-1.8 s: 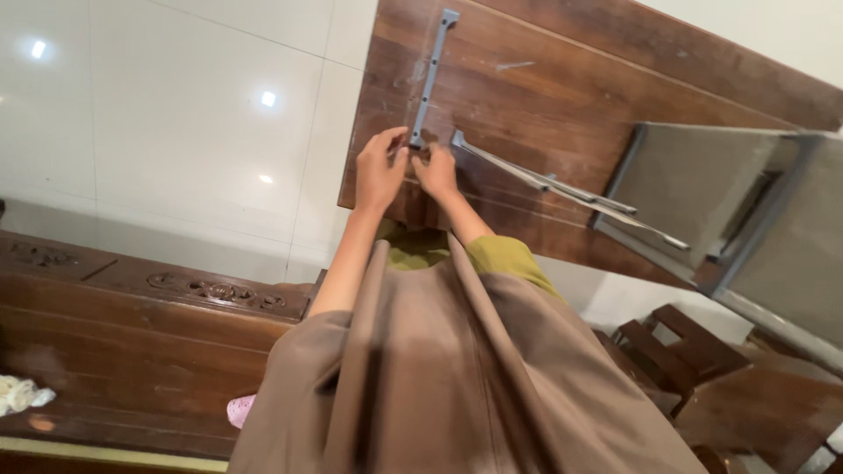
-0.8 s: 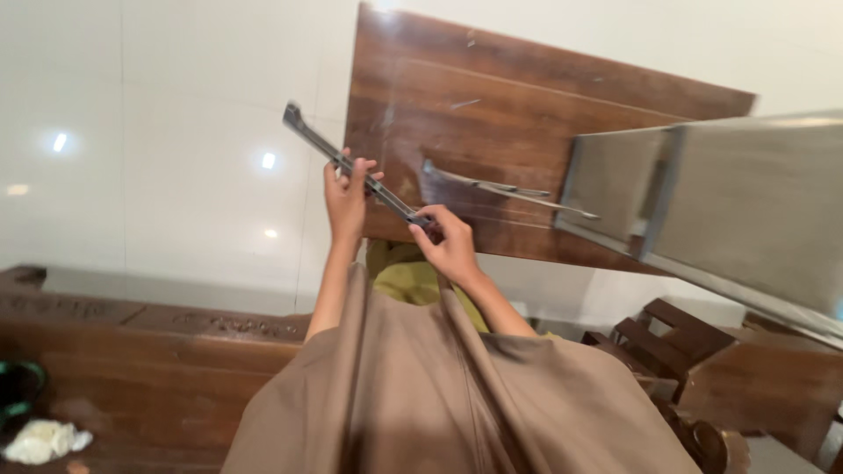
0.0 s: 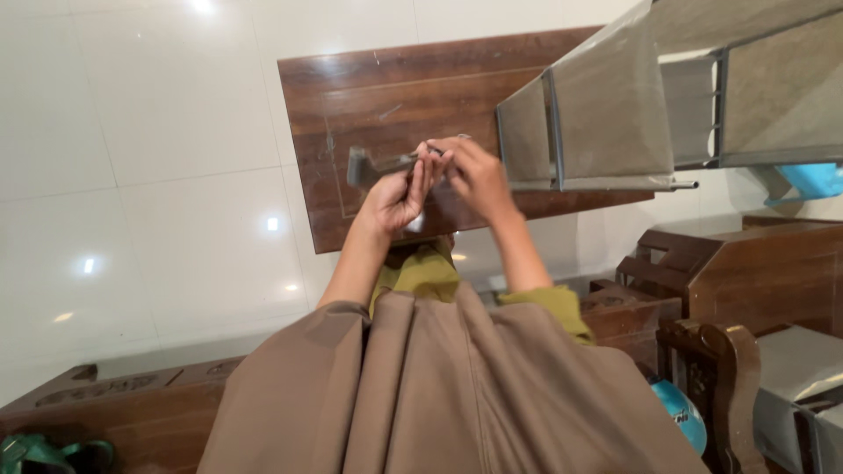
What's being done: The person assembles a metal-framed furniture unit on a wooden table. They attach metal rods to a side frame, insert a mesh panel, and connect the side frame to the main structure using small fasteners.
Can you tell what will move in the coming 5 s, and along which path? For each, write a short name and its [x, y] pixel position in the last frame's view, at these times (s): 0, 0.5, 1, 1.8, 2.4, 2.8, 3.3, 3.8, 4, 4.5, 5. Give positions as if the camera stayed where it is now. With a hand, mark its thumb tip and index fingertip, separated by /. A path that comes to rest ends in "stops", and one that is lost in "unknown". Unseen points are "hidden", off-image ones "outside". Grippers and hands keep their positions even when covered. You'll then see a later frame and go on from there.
gray plastic side bracket: [408, 162] [452, 163] [437, 151] [431, 150] [429, 152] [428, 150] [430, 146] [438, 147] stops
gray fabric shelf panel with metal rods: [431, 162] [431, 162] [415, 169] [414, 169] hidden hidden hidden [440, 166] [444, 165] [435, 160] [431, 166]
left hand: [418, 149]/[447, 154] [397, 157]/[401, 146] [387, 171]/[377, 158] [390, 163]/[381, 156] [386, 162]/[379, 152] [390, 164]/[363, 132] [406, 160]/[408, 149] [412, 159]/[415, 143] [431, 152]/[433, 142] stops
right hand: [447, 161]/[433, 136] [481, 172]/[469, 146] [416, 157]/[407, 144] [412, 155]/[400, 142] [415, 160]/[393, 145] [424, 164]/[413, 147] [421, 163]/[419, 151] [464, 159]/[464, 146] [465, 153]/[471, 135] [433, 155]/[440, 154] [445, 158]/[451, 155]

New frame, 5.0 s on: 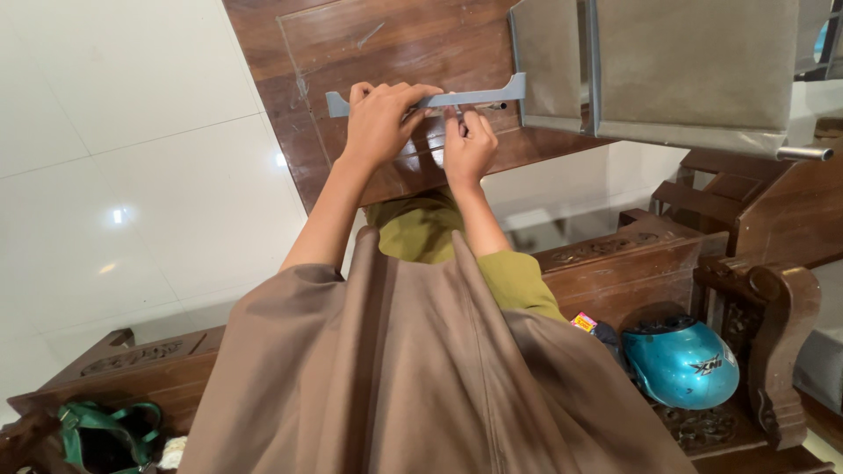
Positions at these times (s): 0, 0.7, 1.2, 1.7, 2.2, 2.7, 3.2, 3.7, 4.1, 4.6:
gray plastic side bracket: [428, 100] [430, 102] [430, 103] [423, 105] [420, 109] [419, 107] [416, 109] [428, 118] stops
gray fabric shelf panel with metal rods: [435, 112] [439, 114] [442, 115] [420, 117] [417, 118] [413, 118] [417, 114] [420, 109] stops
left hand: [428, 111]/[437, 93] [451, 111]/[453, 96] [455, 110]/[458, 95] [469, 113]/[476, 84] [490, 115]/[498, 94] [489, 111]/[498, 89] [474, 113]/[482, 83] [405, 132]/[403, 118] stops
right hand: [449, 108]/[455, 103] [450, 108]/[454, 112] [453, 111]/[461, 105] [493, 120]/[501, 115] [493, 114]/[503, 103] [497, 109]/[504, 102] [493, 20]/[492, 21] [426, 115]/[422, 98] [419, 129]/[414, 114] [432, 35]/[423, 7]

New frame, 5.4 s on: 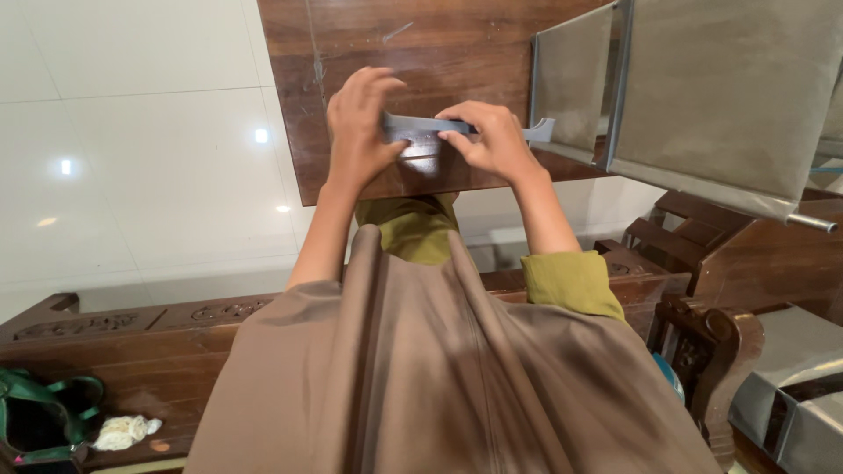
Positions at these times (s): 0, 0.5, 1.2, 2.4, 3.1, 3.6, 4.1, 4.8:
left hand: [404, 143]/[395, 94] [391, 123]/[392, 103] [437, 134]/[431, 128] [396, 119]/[391, 95] [397, 115]/[395, 99] stops
right hand: [442, 134]/[442, 116] [441, 134]/[441, 117] [448, 139]/[438, 117] [389, 119]/[385, 89] [395, 112]/[391, 96] [402, 104]/[400, 90] [399, 109]/[396, 95] [401, 117]/[398, 105]

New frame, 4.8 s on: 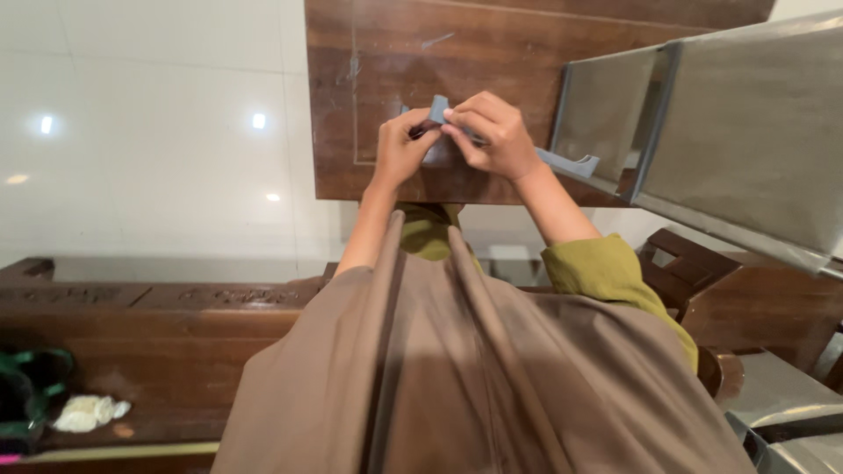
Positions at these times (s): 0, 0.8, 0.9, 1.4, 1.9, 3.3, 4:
gray plastic side bracket: [514, 144] [502, 139] [506, 148] [540, 148] [682, 197] [566, 191] [551, 179]
gray fabric shelf panel with metal rods: hidden hidden hidden [491, 148] [539, 173] [535, 208] [522, 189]
left hand: [441, 127]/[441, 111] [428, 115]/[433, 121] [430, 115]/[432, 125] [392, 118]/[390, 114] [381, 120]/[350, 102] [541, 182]/[535, 164] [523, 167]/[521, 157]
right hand: [449, 126]/[450, 114] [422, 68]/[434, 45] [437, 90]/[452, 67] [529, 157]/[537, 145] [665, 207]/[650, 192] [556, 195]/[561, 182] [542, 176]/[540, 160]

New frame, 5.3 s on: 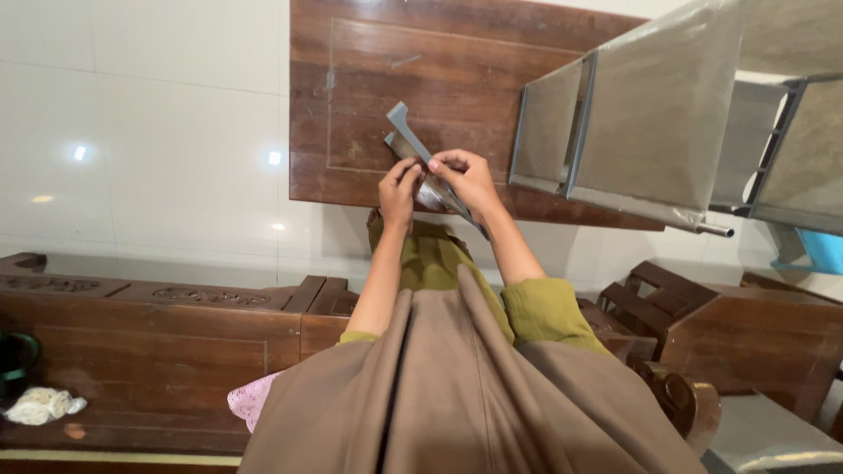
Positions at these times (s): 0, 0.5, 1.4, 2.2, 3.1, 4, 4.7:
gray plastic side bracket: [436, 170] [429, 166] [426, 167] [429, 163] [428, 159] [411, 156] [429, 162]
left hand: [418, 167]/[421, 160] [409, 157]/[417, 154] [408, 149]/[413, 152] [414, 161]/[413, 152] [412, 157]/[411, 150] [395, 150]/[403, 154] [404, 133]/[419, 147]
right hand: [432, 165]/[431, 161] [427, 162]/[427, 157] [422, 155]/[418, 150] [428, 152]/[424, 151] [422, 150]/[420, 144] [360, 108]/[370, 72] [428, 130]/[436, 108]

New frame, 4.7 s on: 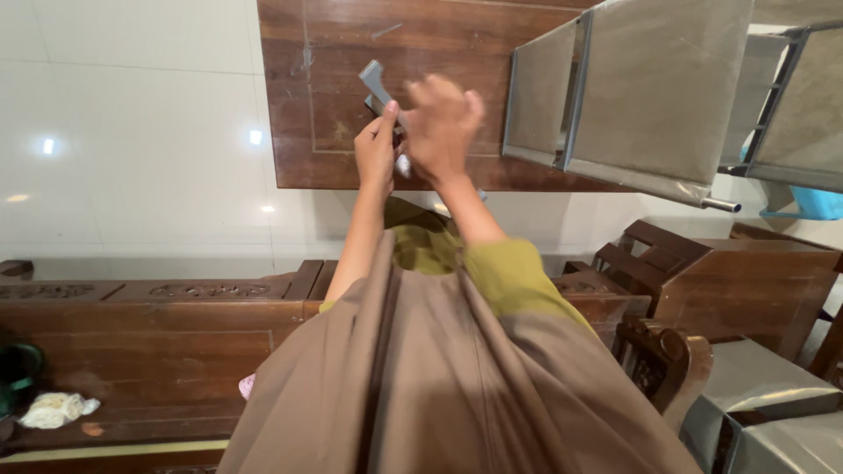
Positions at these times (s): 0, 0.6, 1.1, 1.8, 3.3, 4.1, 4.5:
gray plastic side bracket: [419, 136] [410, 138] [415, 144] [476, 93] [580, 137] outside outside
gray fabric shelf panel with metal rods: [402, 142] [401, 143] [414, 137] [434, 129] [415, 126] [759, 92] outside
left hand: [389, 106]/[407, 120] [434, 143]/[390, 124] [449, 190]/[454, 196] [470, 179]/[466, 162] [276, 121]/[272, 123] [575, 49]/[565, 67] [768, 52]/[743, 29]
right hand: [417, 102]/[424, 78] [487, 136]/[467, 153] [481, 134]/[473, 156] [489, 144]/[485, 145] [525, 190]/[544, 180] outside outside

